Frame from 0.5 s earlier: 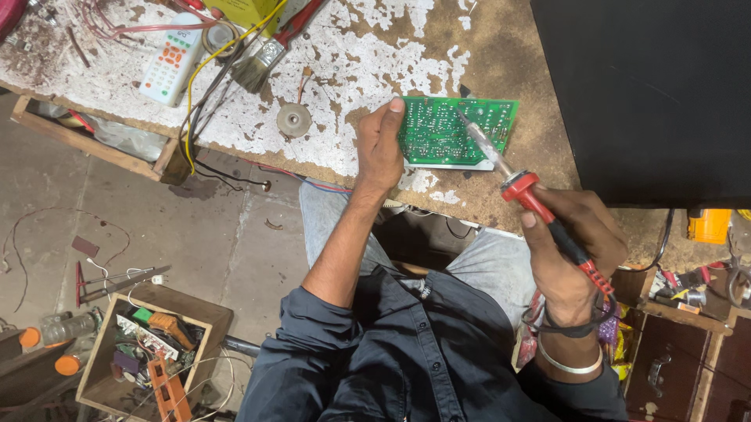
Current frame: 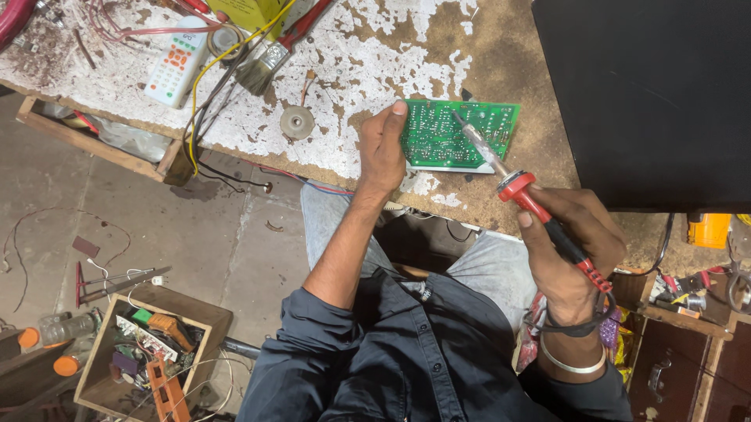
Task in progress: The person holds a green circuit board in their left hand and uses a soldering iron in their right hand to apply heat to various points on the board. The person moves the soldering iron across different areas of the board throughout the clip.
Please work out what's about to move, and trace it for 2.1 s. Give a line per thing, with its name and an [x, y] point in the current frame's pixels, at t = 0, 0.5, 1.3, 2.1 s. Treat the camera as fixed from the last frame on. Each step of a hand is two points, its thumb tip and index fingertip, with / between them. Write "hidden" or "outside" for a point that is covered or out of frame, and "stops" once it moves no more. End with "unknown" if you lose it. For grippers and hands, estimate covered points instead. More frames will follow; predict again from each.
red and black soldering iron: [528, 203] [521, 205] [503, 204] [504, 206]
right hand: [519, 211]/[535, 194] [508, 213]/[526, 196] [493, 219]/[511, 203] [495, 220]/[512, 204]

